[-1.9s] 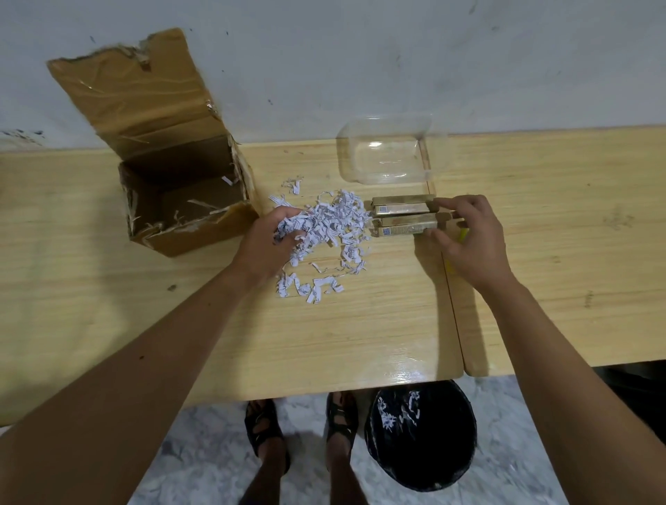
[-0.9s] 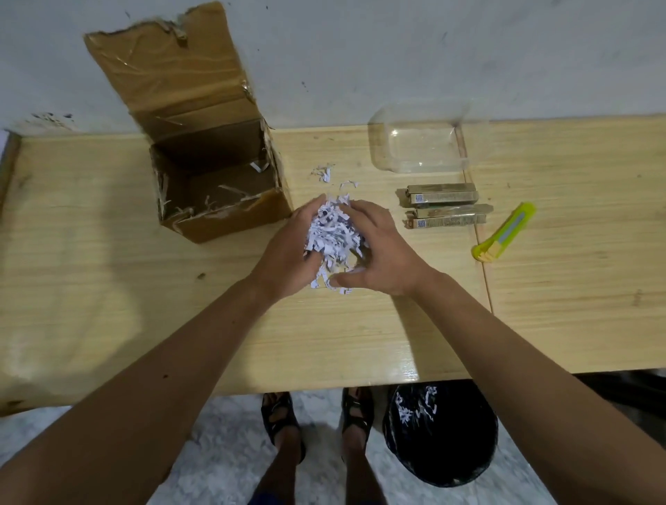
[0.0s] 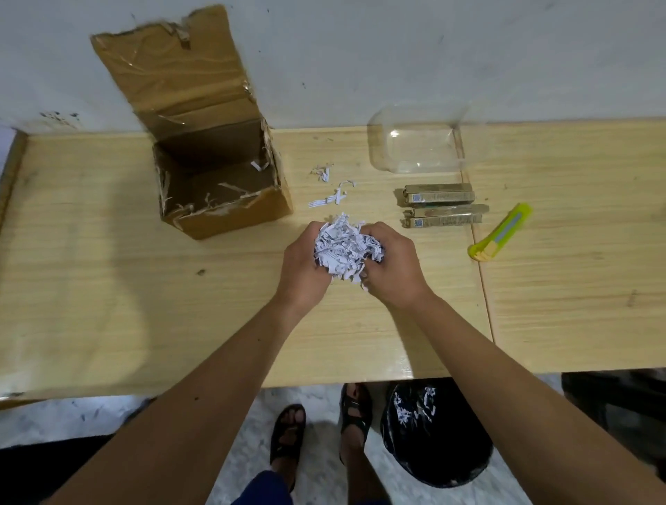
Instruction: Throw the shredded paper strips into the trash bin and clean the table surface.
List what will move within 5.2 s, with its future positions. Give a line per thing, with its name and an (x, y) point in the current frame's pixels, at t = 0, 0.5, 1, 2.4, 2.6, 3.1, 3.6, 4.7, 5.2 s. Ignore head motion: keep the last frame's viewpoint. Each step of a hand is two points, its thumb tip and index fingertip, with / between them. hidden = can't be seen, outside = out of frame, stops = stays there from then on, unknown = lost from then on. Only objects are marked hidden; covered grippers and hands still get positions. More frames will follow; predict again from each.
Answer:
pile of shredded white paper: (344, 248) (418, 274) (491, 396) (417, 407) stops
small bunch of white paper scraps: hidden (343, 272) (343, 272) (343, 272) (343, 272) (343, 272) (343, 272) (350, 243) (350, 279)
left hand: (329, 262)/(336, 235) (438, 324)/(444, 296) (543, 482)/(590, 482) (506, 475)/(530, 452) (500, 467)/(523, 444) (416, 355)/(425, 332) (273, 293)/(273, 259) (286, 273)/(281, 237) (286, 273)/(282, 236)
right hand: (368, 262)/(356, 240) (455, 329)/(458, 303) outside/(594, 493) outside/(556, 499) outside/(558, 500) (488, 410)/(501, 389) (355, 314)/(354, 286) (322, 210)/(312, 186) (350, 293)/(344, 262)

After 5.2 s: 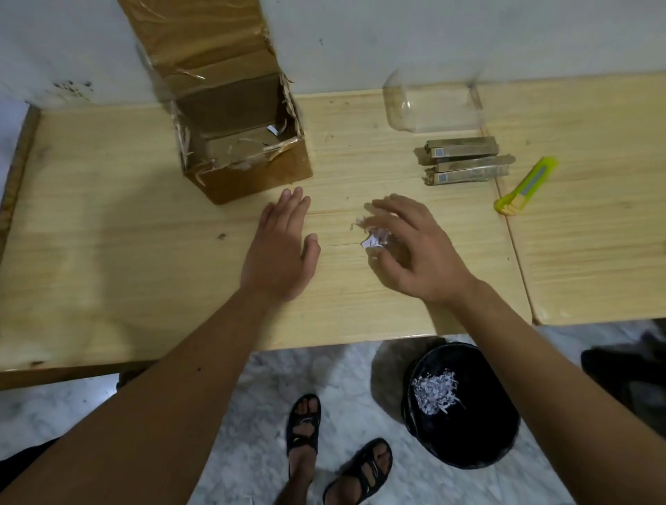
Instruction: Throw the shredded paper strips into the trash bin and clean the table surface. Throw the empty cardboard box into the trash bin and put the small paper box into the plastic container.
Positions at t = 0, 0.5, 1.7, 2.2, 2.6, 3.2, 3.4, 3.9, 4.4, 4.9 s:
small bunch of white paper scraps: (376, 238) (384, 251) (556, 439) hidden hidden hidden hidden hidden hidden hidden
brown cardboard box with lid: (239, 141) (239, 141) (239, 141) (239, 141) (239, 141) (239, 141) (239, 141) (267, 142) (278, 146) (300, 162)
left hand: (309, 235)/(304, 198) (309, 236)/(303, 201) (527, 311)/(538, 282) (526, 309)/(538, 280) (448, 284)/(457, 252) (212, 231)/(206, 211) (176, 192)/(167, 177) (149, 82)/(191, 74) (143, 73)/(204, 95) (245, 155)/(224, 123)
right hand: (379, 249)/(371, 217) (392, 270)/(379, 254) (558, 443)/(557, 425) (562, 439)/(563, 425) (560, 374)/(562, 360) (301, 200)/(308, 163) (260, 170)/(286, 106) (267, 60)/(288, 45) (290, 56)/(286, 71) (324, 138)/(332, 113)

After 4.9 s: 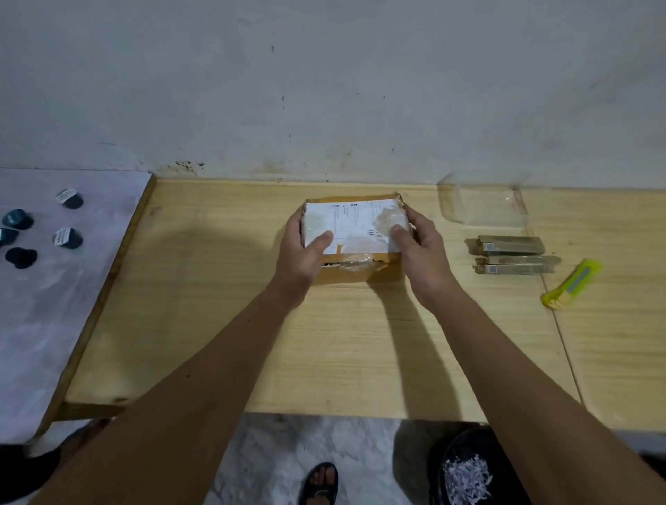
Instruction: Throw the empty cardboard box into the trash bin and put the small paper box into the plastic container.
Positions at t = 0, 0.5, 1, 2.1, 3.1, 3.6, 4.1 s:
brown cardboard box with lid: (355, 234) (558, 295) outside (479, 484) stops
pair of small brown paper boxes: (513, 255) (513, 255) (513, 255) (513, 255) (502, 259) (513, 214) (478, 204)
left hand: (327, 237)/(312, 209) (579, 303)/(556, 251) outside (585, 386)/(560, 334) (421, 271)/(413, 239) stops
right hand: (394, 230)/(400, 208) outside outside outside (492, 279)/(501, 244) (504, 238)/(517, 199) (482, 218)/(478, 189)

